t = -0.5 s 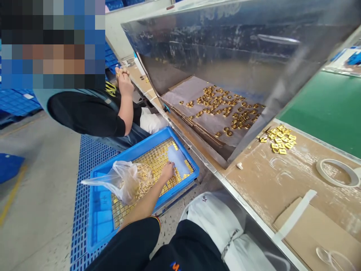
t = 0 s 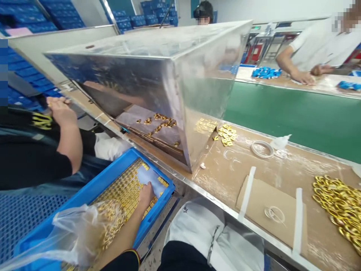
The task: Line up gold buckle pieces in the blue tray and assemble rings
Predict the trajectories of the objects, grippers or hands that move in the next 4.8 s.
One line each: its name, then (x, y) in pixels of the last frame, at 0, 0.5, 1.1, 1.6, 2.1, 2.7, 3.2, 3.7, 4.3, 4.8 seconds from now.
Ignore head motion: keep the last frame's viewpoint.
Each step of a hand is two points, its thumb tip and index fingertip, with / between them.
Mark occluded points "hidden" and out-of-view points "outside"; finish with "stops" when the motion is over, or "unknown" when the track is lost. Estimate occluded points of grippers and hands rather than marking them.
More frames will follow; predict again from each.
gold square buckle piece: hidden (146, 188) (247, 204) (259, 214) stops
thin glue applicator stick: hidden hidden outside (283, 219) (281, 212) (282, 213) (286, 212) (284, 214) (284, 224) (273, 223)

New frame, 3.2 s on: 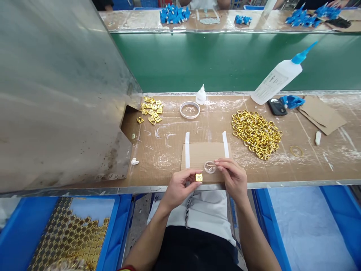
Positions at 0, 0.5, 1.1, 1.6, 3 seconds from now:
thin glue applicator stick: (214, 163) (214, 166) (210, 179) (206, 181) (204, 179)
right hand: (219, 165)/(213, 166) (221, 165)/(215, 165) (227, 180)/(222, 178) (211, 182)/(206, 180) (209, 181)/(204, 179)

